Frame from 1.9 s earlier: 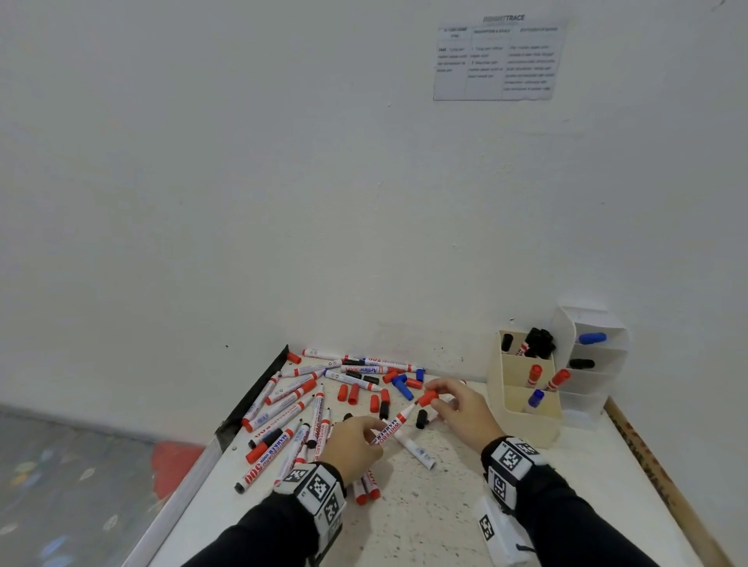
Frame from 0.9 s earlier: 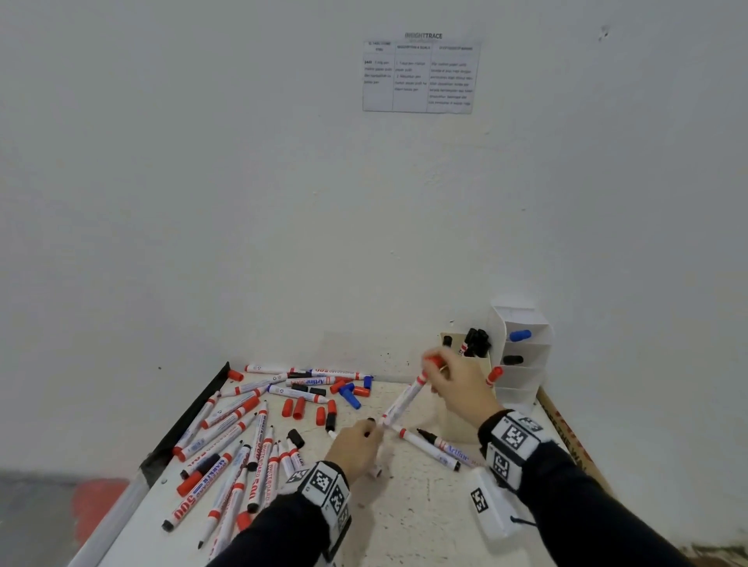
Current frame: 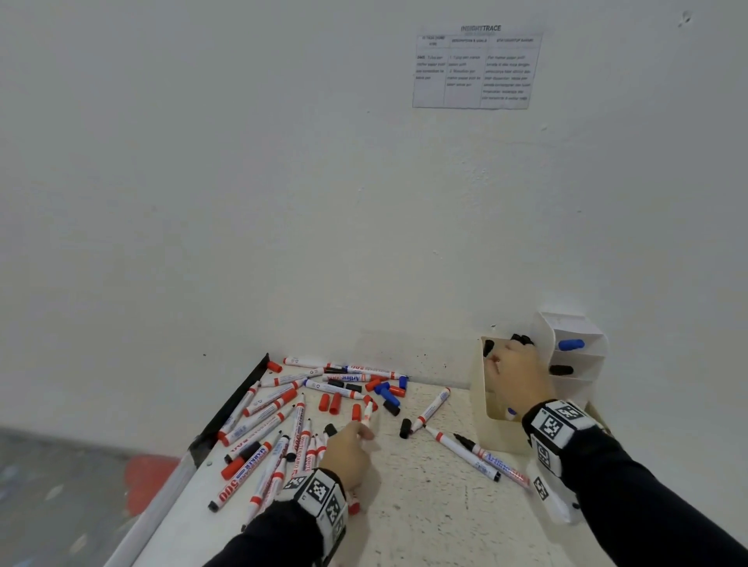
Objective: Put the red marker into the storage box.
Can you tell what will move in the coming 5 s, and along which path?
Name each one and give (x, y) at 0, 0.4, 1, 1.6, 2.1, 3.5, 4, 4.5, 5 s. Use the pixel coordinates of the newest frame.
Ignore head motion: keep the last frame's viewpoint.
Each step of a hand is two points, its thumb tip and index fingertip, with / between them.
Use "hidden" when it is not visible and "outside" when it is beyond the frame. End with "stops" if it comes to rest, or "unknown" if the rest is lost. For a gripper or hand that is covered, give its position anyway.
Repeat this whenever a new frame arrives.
blue whiteboard marker: (366, 419) (325, 411) (332, 410) (334, 424) (369, 449) (610, 350) (576, 345) stops
blue marker cap: (390, 399) (389, 396) (387, 392) (368, 399) (388, 437) (639, 341) (586, 346) stops
black whiteboard marker: (465, 455) hidden hidden hidden hidden (473, 464) (436, 457) (395, 437) (324, 438)
left hand: (357, 448)/(372, 435) (322, 428)/(324, 405) (332, 424)/(331, 404) (326, 434)/(335, 416) (356, 453)/(367, 442) (477, 470)/(476, 453) (445, 467)/(429, 441) (397, 441)/(390, 427) (326, 450)/(322, 430)
right hand: (491, 356)/(490, 365) (384, 406)/(381, 396) (386, 398)/(388, 400) (374, 401)/(363, 391) (398, 428)/(390, 430) (629, 336)/(624, 333) (586, 347)/(582, 337) (536, 336)/(530, 329) (396, 447)/(393, 422)

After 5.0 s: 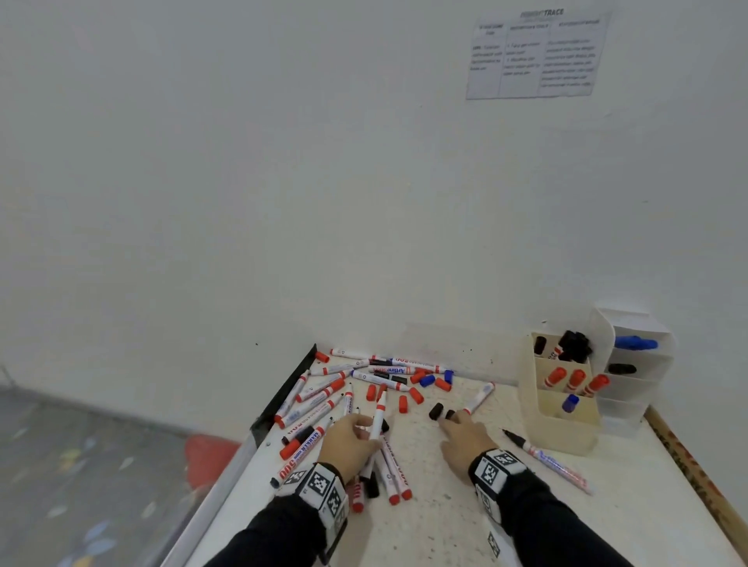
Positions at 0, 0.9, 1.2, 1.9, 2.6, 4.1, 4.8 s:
black whiteboard marker: (376, 426) (385, 431) (395, 439) (386, 432) (402, 459) (566, 339) (565, 349)
black marker cap: (450, 415) (434, 411) (431, 416) (416, 415) (419, 444) (591, 317) (571, 339)
black whiteboard marker: hidden hidden hidden hidden hidden (325, 376) (396, 392)
left hand: (378, 438)/(373, 418) (370, 442)/(381, 423) (377, 448)/(391, 431) (360, 438)/(379, 427) (399, 452)/(400, 483) (328, 370)/(328, 378) (400, 391)/(398, 387)
right hand: (445, 438)/(440, 415) (438, 414)/(426, 401) (428, 421)/(416, 401) (421, 417)/(412, 409) (411, 421)/(422, 451) (593, 316)/(591, 306) (579, 350)/(574, 341)

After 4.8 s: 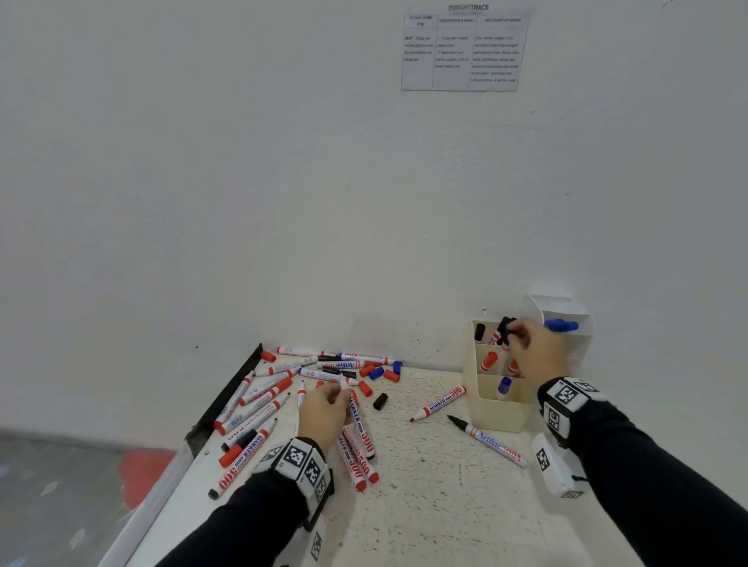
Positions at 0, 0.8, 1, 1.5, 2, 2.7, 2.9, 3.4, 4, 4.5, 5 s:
black whiteboard marker: (341, 387) (303, 368) (294, 375) (278, 416) (299, 439) (353, 440) (365, 440) (459, 331) (495, 320) (479, 331) hidden
black marker cap: (323, 484) (323, 484) (323, 484) (328, 475) (341, 487) (368, 428) (376, 427) (487, 309) hidden hidden hidden
red whiteboard marker: hidden hidden hidden hidden hidden hidden hidden hidden (349, 429) (344, 418) (314, 403)
left hand: (345, 387)/(344, 382) (307, 366)/(309, 367) (296, 375)/(298, 372) (279, 419)/(277, 400) (299, 439)/(300, 425) (358, 433)/(357, 440) (371, 428)/(370, 460) (370, 436)/(363, 424) (364, 441)/(346, 430) (345, 413)/(341, 413) (317, 414)/(312, 403)
right hand: (513, 335)/(508, 327) (447, 329)/(453, 314) (364, 382)/(361, 380) (324, 473)/(318, 451) (336, 488)/(340, 476) (360, 406)/(375, 435) (368, 401)/(383, 434) (478, 309)/(475, 304) (512, 310)/(506, 293) (474, 326)/(476, 334) (347, 400)/(345, 391)

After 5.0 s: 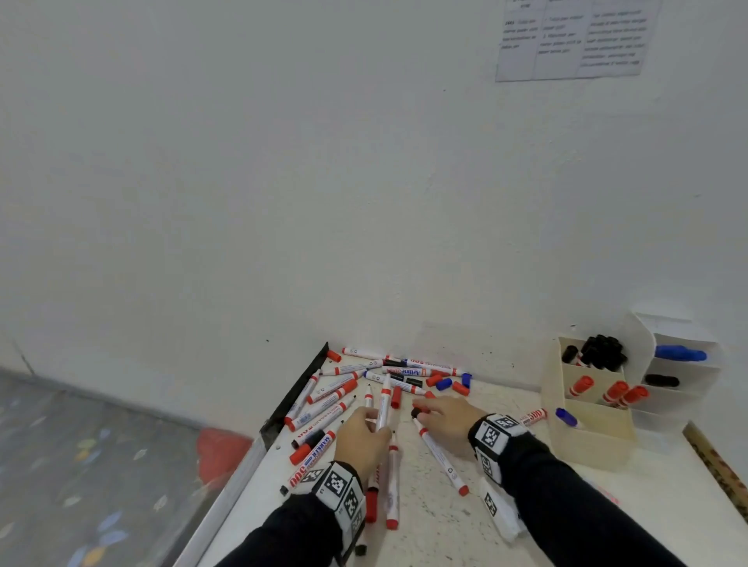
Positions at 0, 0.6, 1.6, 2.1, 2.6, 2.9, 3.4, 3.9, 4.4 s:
red whiteboard marker: (383, 412) (383, 414) (452, 433) (493, 403) (607, 383) (590, 389) (596, 386) (601, 384) (607, 382)
red marker cap: hidden (431, 383) (462, 419) (513, 376) (625, 358) hidden hidden hidden (619, 374)
red whiteboard marker: (441, 457) (441, 457) (441, 457) (441, 457) (447, 502) (434, 454) (503, 477) (461, 439) (431, 428)
left hand: (387, 424)/(381, 411) (378, 425)/(377, 409) (447, 421)/(454, 454) (457, 417)/(463, 442) (455, 470)/(446, 458) (436, 454)/(438, 444) (535, 526)/(549, 503) (488, 491)/(479, 451) (430, 440)/(427, 443)
right hand: (417, 411)/(413, 401) (426, 380)/(428, 377) (455, 389)/(470, 422) (511, 361)/(506, 363) (627, 353)/(618, 348) (599, 375)/(595, 378) (584, 376)/(581, 372) (584, 377)/(583, 369) (477, 394)/(466, 384)

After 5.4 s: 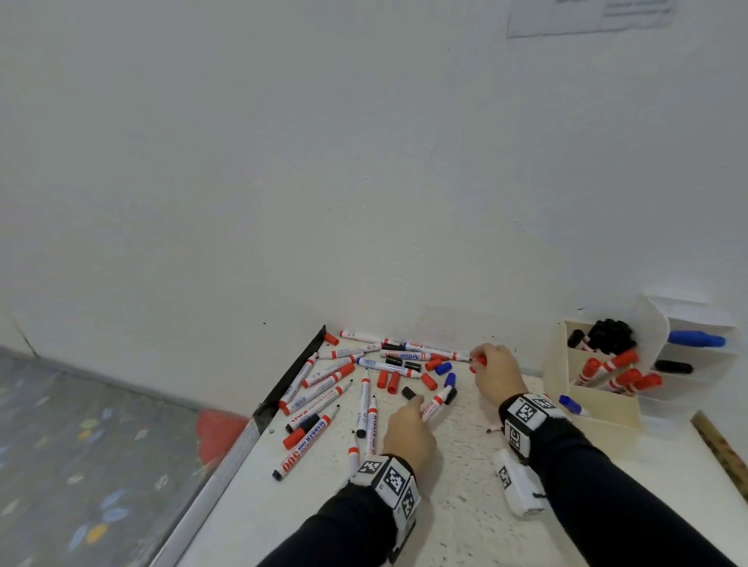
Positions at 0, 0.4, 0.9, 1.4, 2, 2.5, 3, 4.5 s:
red whiteboard marker: (435, 406) (497, 443) (508, 466) (513, 466) (535, 435) (612, 373) (623, 352) (620, 373)
red marker cap: (478, 361) (518, 434) (526, 462) (524, 458) (583, 430) (652, 362) (647, 334) (633, 362)
red whiteboard marker: (492, 484) (492, 484) (492, 484) (492, 484) (533, 510) (507, 477) (486, 461) (367, 502)
left hand: (423, 418)/(422, 393) (474, 459)/(490, 436) (509, 466)/(510, 461) (505, 458)/(516, 481) (491, 483)/(472, 415) (475, 467)/(478, 458) (465, 444)/(448, 409) (376, 453)/(384, 427)
right hand: (477, 361)/(470, 355) (523, 434)/(510, 429) (525, 434)/(528, 469) (522, 431)/(530, 463) (584, 418)/(575, 432) (638, 356)/(629, 352) (642, 331)/(641, 317) (432, 433)/(429, 420)

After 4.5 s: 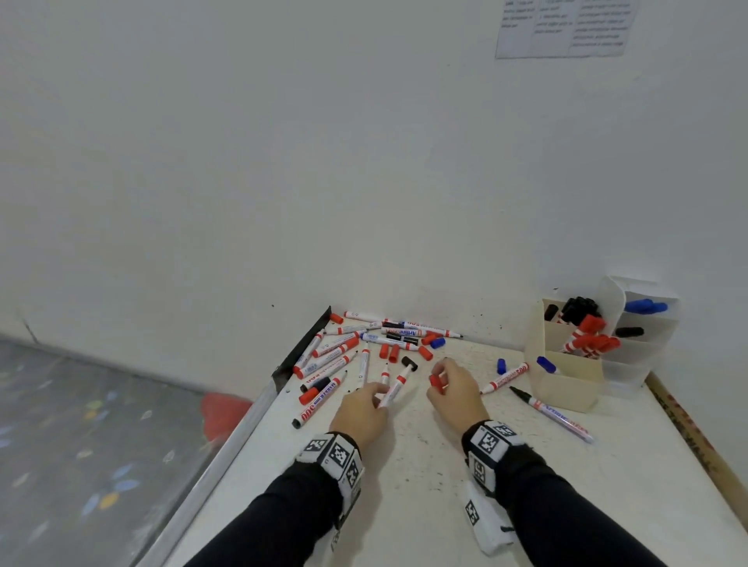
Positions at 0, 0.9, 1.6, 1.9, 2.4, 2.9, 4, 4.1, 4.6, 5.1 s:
red whiteboard marker: (394, 389) (445, 409) (447, 404) (458, 407) (461, 390) (587, 330) hidden hidden hidden hidden
red marker cap: (436, 382) (473, 392) (475, 394) (476, 397) (478, 362) (605, 319) hidden hidden hidden hidden
black whiteboard marker: (389, 414) (389, 414) (389, 414) (389, 414) (389, 414) (412, 422) (379, 380) (378, 378) (388, 369) (412, 383)
black marker cap: (444, 364) (444, 364) (444, 364) (444, 364) (444, 364) (444, 364) hidden hidden hidden (436, 376)
left hand: (384, 401)/(390, 382) (415, 417)/(436, 401) (411, 410)/(431, 393) (460, 405)/(455, 402) (426, 368)/(432, 388) (408, 404)/(388, 409) (385, 378)/(380, 378) (384, 376)/(379, 375) (387, 380)/(385, 375) (399, 390)/(404, 383)
right hand: (431, 384)/(429, 374) (476, 394)/(467, 386) (478, 395)/(471, 388) (473, 374)/(481, 403) (479, 342)/(477, 359) (604, 322)/(602, 313) (431, 385)/(430, 347) (431, 382)/(429, 347) (453, 381)/(453, 378) (440, 379)/(424, 371)

